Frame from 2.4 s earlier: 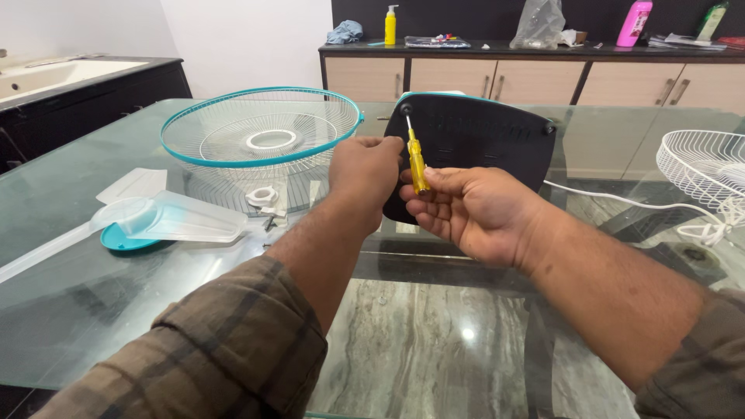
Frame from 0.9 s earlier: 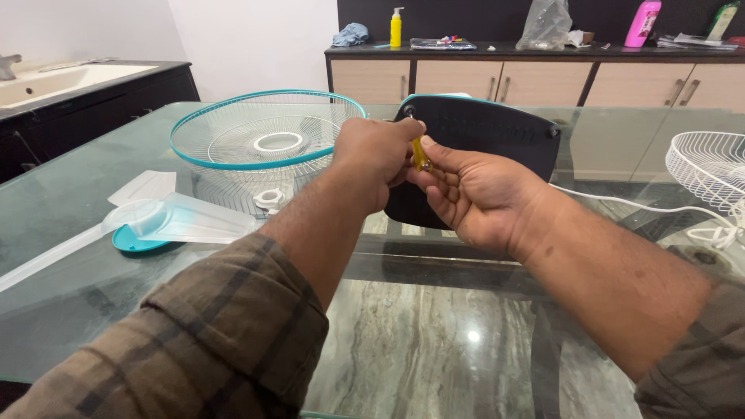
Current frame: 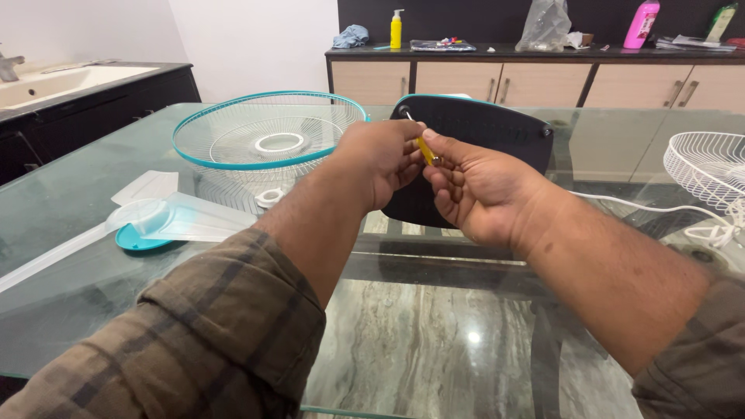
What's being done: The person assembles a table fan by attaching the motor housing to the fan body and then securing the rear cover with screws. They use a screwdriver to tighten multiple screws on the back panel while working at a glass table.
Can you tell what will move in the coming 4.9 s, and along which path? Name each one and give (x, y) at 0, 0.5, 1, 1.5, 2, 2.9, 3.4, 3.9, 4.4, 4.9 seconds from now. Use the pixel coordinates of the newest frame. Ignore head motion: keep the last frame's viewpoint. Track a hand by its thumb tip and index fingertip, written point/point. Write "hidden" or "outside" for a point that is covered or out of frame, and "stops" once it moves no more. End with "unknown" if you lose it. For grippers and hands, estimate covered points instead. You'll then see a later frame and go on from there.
left hand: (419, 121)/(421, 134) (404, 131)/(416, 140) (406, 132)/(416, 145) (414, 119)/(410, 145) (410, 130)/(414, 144) (407, 133)/(421, 146) (410, 132)/(416, 142) (408, 128)/(418, 140) (414, 127)/(416, 133) (393, 110)/(401, 129)
right hand: (431, 132)/(430, 153) (427, 149)/(417, 155) (428, 147)/(415, 162) (427, 150)/(418, 158) (433, 140)/(413, 158) (430, 154)/(418, 168) (429, 150)/(421, 167) (432, 157)/(426, 170) (438, 145)/(424, 159) (440, 148)/(440, 161)

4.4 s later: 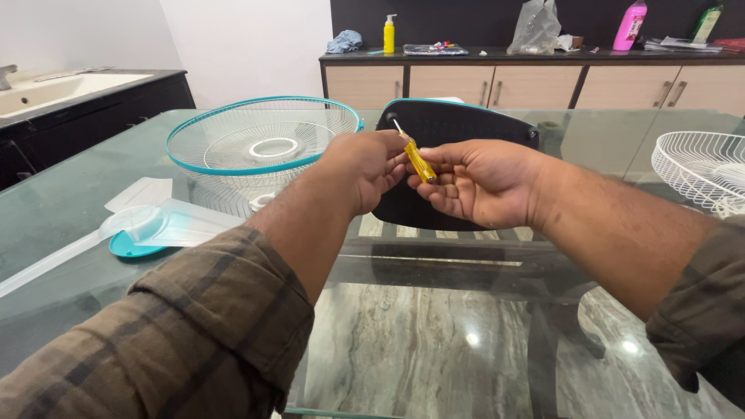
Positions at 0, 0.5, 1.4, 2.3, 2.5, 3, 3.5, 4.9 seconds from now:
yellow screwdriver: (413, 156) (416, 151) (448, 158) (497, 169) (504, 177) (532, 161) (609, 183) (545, 182)
black rubber foot with screw: (392, 118) (388, 121) (385, 121) (410, 163) (427, 179) (475, 180) (568, 204) hidden
left hand: (402, 134)/(405, 140) (382, 117)/(390, 136) (380, 117)/(395, 124) (408, 160)/(411, 170) (425, 178)/(423, 191) (471, 176)/(467, 189) (530, 203)/(527, 212) (490, 172)/(489, 177)
right hand: (425, 152)/(412, 166) (427, 155)/(428, 167) (459, 182)/(452, 177) (478, 192)/(475, 183) (468, 193)/(483, 196) (483, 181)/(477, 175) (566, 203)/(567, 204) (554, 195)/(534, 189)

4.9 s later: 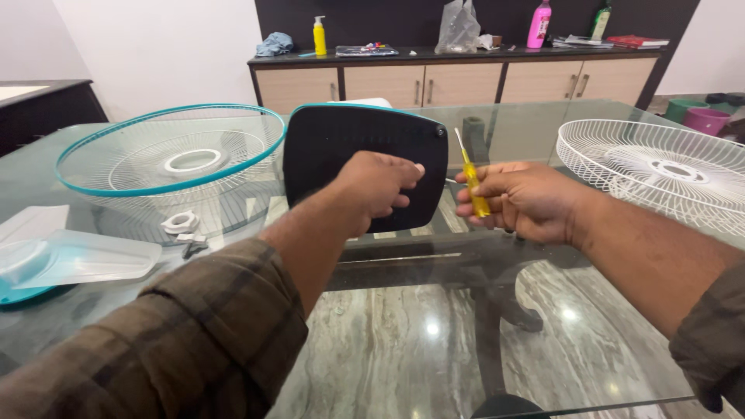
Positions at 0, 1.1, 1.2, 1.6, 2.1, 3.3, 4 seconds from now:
yellow screwdriver: (470, 175) (450, 171) (449, 172) (450, 169) (451, 166) (443, 153) (445, 147)
left hand: (419, 169)/(420, 174) (421, 177)/(436, 184) (421, 177)/(435, 183) (420, 172)/(438, 179) (422, 169)/(442, 177) (448, 151)/(451, 182) (474, 149)/(470, 182)
right hand: (479, 186)/(462, 182) (460, 166)/(439, 178) (460, 167)/(439, 179) (461, 165)/(438, 178) (463, 162)/(440, 176) (447, 146)/(440, 161) (443, 145)/(456, 161)

